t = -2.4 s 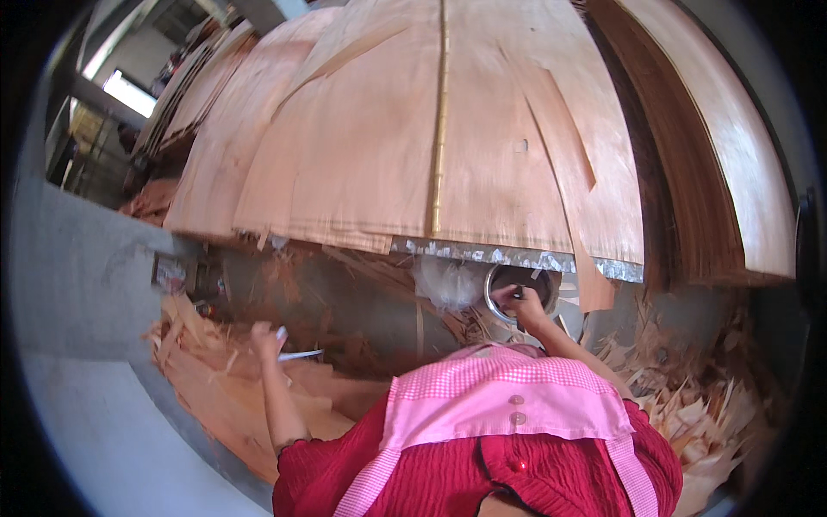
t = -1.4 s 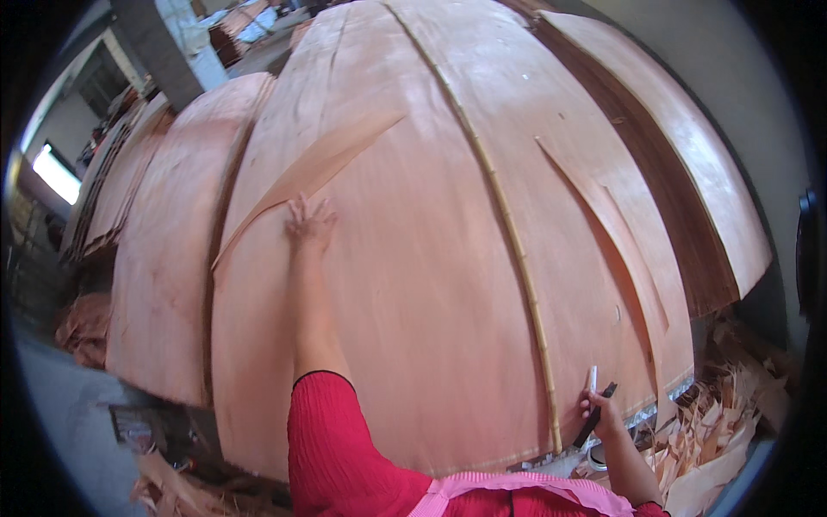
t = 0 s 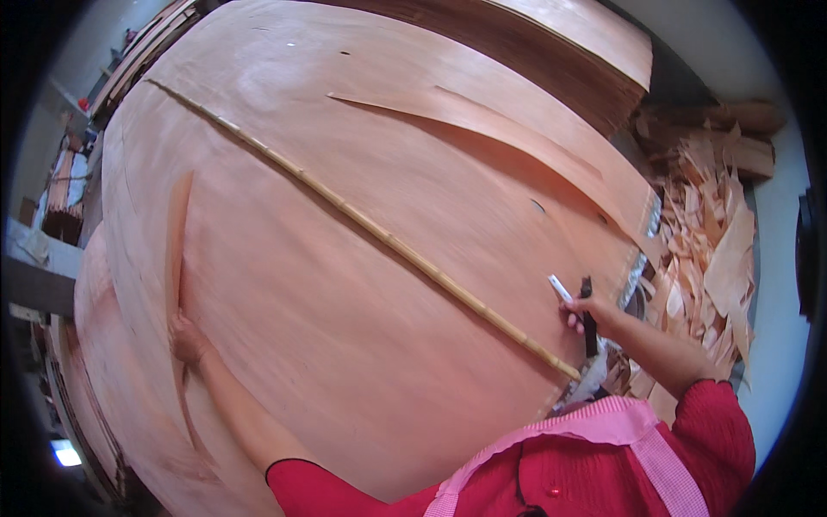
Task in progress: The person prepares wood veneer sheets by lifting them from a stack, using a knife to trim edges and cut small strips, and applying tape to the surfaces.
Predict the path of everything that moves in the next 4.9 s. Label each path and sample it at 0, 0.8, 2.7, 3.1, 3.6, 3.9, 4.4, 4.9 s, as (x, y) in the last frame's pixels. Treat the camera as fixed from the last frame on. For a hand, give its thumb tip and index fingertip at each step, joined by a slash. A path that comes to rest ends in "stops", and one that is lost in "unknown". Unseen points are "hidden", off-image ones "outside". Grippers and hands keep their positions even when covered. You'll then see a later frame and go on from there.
black utility knife: (588, 317) (659, 311) (529, 44) (495, 104) (436, 154) (474, 185) (528, 219) (506, 202)
long white tape strip: (563, 293) (641, 303) (547, 61) (514, 96) stops
tapered veneer strip: (178, 291) (591, 307) (603, 190) stops
long pointed veneer strip: (504, 136) (504, 136) (504, 136) (538, 180) (513, 207) (508, 219) (506, 214) (496, 204)
left hand: (180, 307)/(176, 312) (502, 306)/(495, 301) (603, 228)/(598, 241) (601, 221)/(602, 228) (579, 271)/(577, 275) (559, 274)/(553, 278) (548, 257)/(541, 272) (528, 239)/(535, 268)
right hand: (568, 302)/(564, 309) (645, 307)/(639, 311) (537, 57)/(535, 57) (501, 109)/(491, 109) (441, 156)/(431, 154) (487, 193)/(469, 197) (530, 214)/(522, 229) (500, 191)/(502, 209)

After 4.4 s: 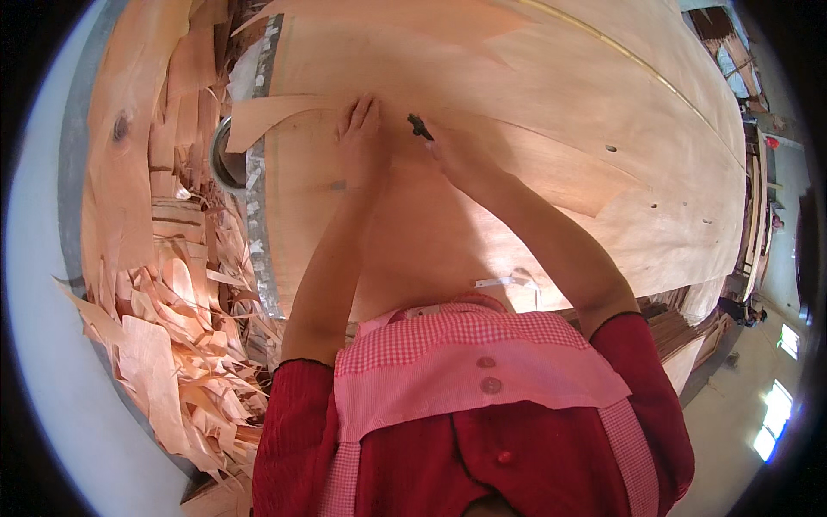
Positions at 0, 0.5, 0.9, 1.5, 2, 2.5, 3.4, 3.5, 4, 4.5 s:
black utility knife: (424, 132) (455, 135) (422, 109) (439, 111) (533, 133) (525, 149) (545, 225) (526, 171) (499, 169) (443, 134)
long white tape strip: (514, 280) (514, 280) (514, 280) (514, 280) (514, 280) (514, 280) (528, 270) (504, 238) (478, 232) (450, 213)
long pointed veneer strip: (439, 140) (454, 143) (450, 137) (454, 149) (471, 146) (466, 144) (461, 178) stops
left hand: (375, 120)/(374, 99) (407, 123)/(382, 98) (417, 126)/(356, 95) (417, 128)/(379, 94) (423, 131)/(422, 118) (426, 134)/(430, 116) (443, 155)/(444, 129) (446, 153)/(445, 129) (459, 153)/(474, 131) (401, 141)/(406, 118)
right hand: (427, 134)/(421, 121) (469, 136)/(453, 127) (432, 108)/(409, 98) (453, 113)/(436, 102) (529, 141)/(535, 124) (529, 153)/(528, 142) (523, 209)/(517, 217) (506, 155)/(504, 169) (482, 150)/(481, 161) (422, 126)/(419, 128)

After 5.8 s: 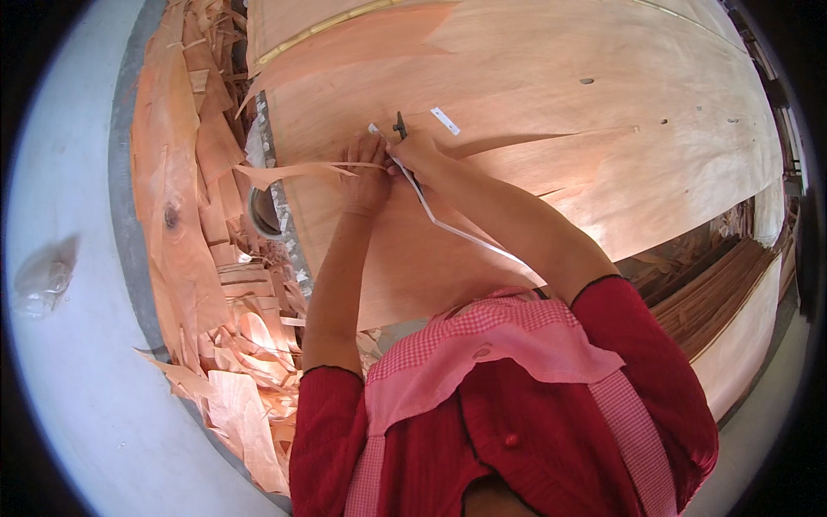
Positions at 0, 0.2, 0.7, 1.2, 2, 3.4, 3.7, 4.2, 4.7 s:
black utility knife: (407, 149) (399, 115) (658, 210) (635, 200) (526, 131) (343, 209) (380, 187) (458, 170) (495, 57)
long white tape strip: (434, 220) (491, 177) (678, 241) (645, 229) (627, 173) (627, 173) (627, 173) (627, 173) (570, 195)
long pointed veneer strip: (452, 174) (452, 174) (452, 174) (511, 254) (432, 171) (418, 156) (425, 155) (422, 157) (428, 97)
left hand: (384, 161)/(381, 141) (384, 164)/(380, 142) (385, 157)/(375, 148) (350, 123)/(319, 114) (381, 179)/(373, 162) (359, 206)/(305, 212) (362, 207)/(306, 211) (375, 215)/(362, 203) (364, 203)/(356, 185)
right hand: (385, 140)/(386, 149) (404, 138)/(418, 139) (655, 211)/(657, 214) (630, 208)/(631, 206) (505, 149)/(507, 134) (346, 200)/(336, 203) (389, 188)/(377, 178) (460, 169)/(456, 158) (513, 58)/(498, 45)

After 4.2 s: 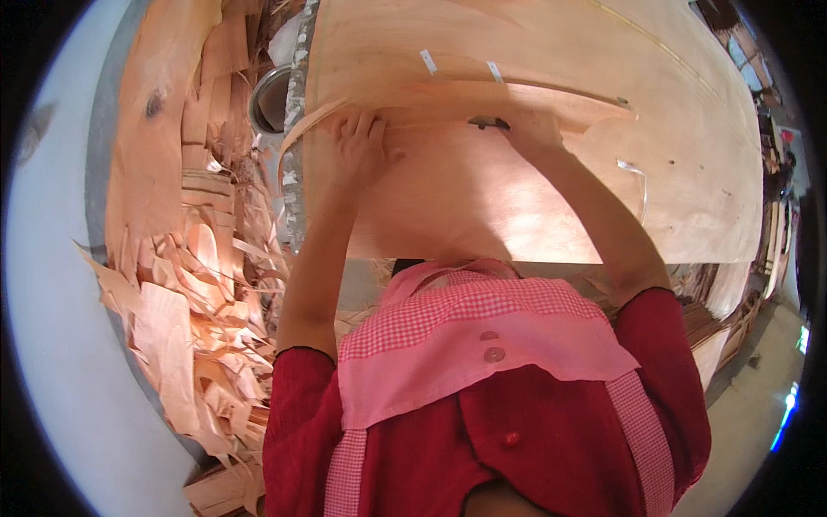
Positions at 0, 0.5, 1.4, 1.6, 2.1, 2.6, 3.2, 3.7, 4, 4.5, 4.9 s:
black utility knife: (495, 124) (569, 46) (467, 162) (441, 145) (466, 133) (378, 146) (468, 147) (525, 160) (635, 276) (720, 279) (704, 203)
long white tape strip: (641, 184) (595, 177) (457, 171) (419, 128) (440, 140) (350, 153) (430, 180) (503, 187) (643, 276) (701, 308) (707, 244)
long pointed veneer strip: (459, 103) (485, 54) (485, 90) (485, 90) (485, 90) (485, 90) (479, 33) (526, 56) (499, 61) (642, 157) (656, 182)
left hand: (396, 137)/(386, 121) (387, 123)/(389, 101) (393, 120)/(405, 90) (392, 118)/(405, 88) (408, 135)/(420, 113) (343, 148)/(360, 122) (398, 61)/(397, 43) (454, 130)/(467, 107) (509, 60)/(503, 48) (632, 165)/(633, 156) (650, 199)/(655, 177)
right hand: (498, 123)/(497, 113) (583, 54)/(576, 39) (451, 165)/(454, 170) (420, 124)/(418, 137) (447, 151)/(450, 156) (358, 134)/(358, 137) (447, 133)/(446, 142) (510, 153)/(509, 160) (639, 268)/(636, 262) (717, 273)/(716, 272) (705, 205)/(707, 204)

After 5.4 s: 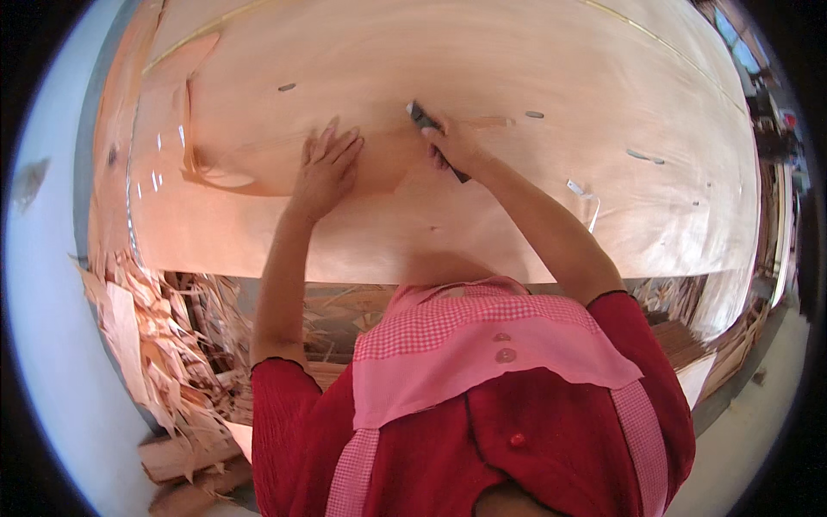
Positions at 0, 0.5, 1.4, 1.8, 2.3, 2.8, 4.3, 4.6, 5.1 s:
black utility knife: (438, 141) (403, 140) (465, 133) (488, 133) (475, 177) (591, 174) (411, 127) (421, 111) (477, 80)
long white tape strip: (591, 207) (591, 207) (591, 207) (591, 207) (591, 207) (590, 247) (420, 163) (451, 143) (499, 119)
long pointed veneer strip: (339, 158) (341, 158) (339, 163) (340, 162) (329, 164) (325, 186) (325, 186) (325, 186) (302, 176)
left hand: (351, 171)/(358, 139) (382, 139)/(355, 124) (399, 134)/(342, 125) (397, 132)/(387, 101) (405, 140)/(407, 126) (413, 145)/(415, 127) (391, 153)/(378, 124) (385, 156)/(384, 130) (307, 157)/(306, 154)
right hand: (428, 131)/(425, 125) (416, 143)/(406, 131) (482, 141)/(463, 122) (491, 133)/(495, 122) (475, 183)/(475, 171) (578, 182)/(591, 190) (393, 140)/(397, 149) (435, 131)/(440, 125) (478, 95)/(490, 94)

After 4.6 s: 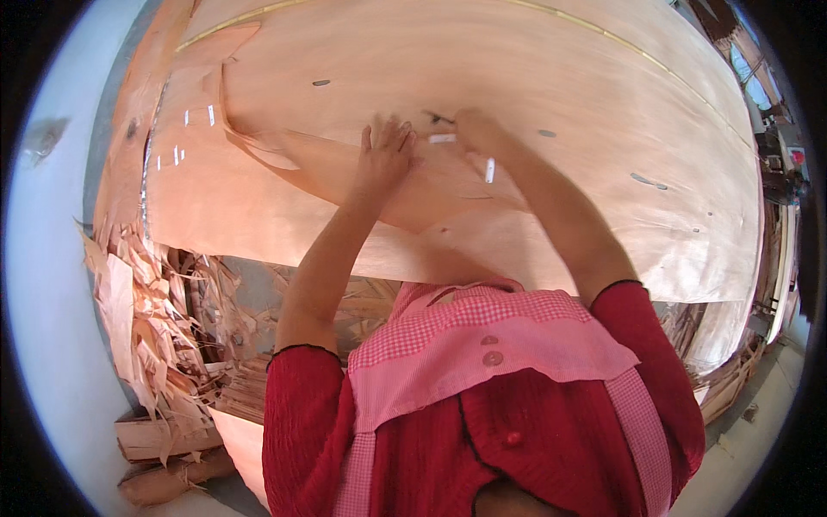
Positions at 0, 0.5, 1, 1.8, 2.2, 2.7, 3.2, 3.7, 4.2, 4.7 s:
black utility knife: (446, 120) (500, 98) (373, 94) (387, 85) (322, 81) (410, 66) (374, 116) (386, 159) (518, 85) (398, 107)
long white tape strip: (472, 153) (516, 136) (483, 86) (483, 86) (483, 86) (483, 86) (483, 86) (483, 86) (494, 116) (370, 99)
long pointed veneer strip: (351, 178) (329, 165) (311, 96) (307, 104) (303, 105) (322, 98) (319, 102) (295, 189) stops
left hand: (408, 158)/(410, 134) (335, 149)/(334, 146) (309, 78)/(313, 69) (329, 95)/(300, 78) (333, 92)/(289, 76) (331, 91)/(309, 67) (337, 84)/(340, 80) (337, 92)/(335, 91) (345, 105)/(345, 91) (354, 106)/(362, 85)
right hand: (457, 140)/(462, 136) (499, 111)/(510, 112) (366, 91)/(375, 88) (404, 84)/(385, 79) (335, 74)/(319, 76) (412, 78)/(414, 70) (390, 116)/(394, 113) (398, 148)/(402, 135) (502, 93)/(518, 97) (380, 103)/(375, 111)

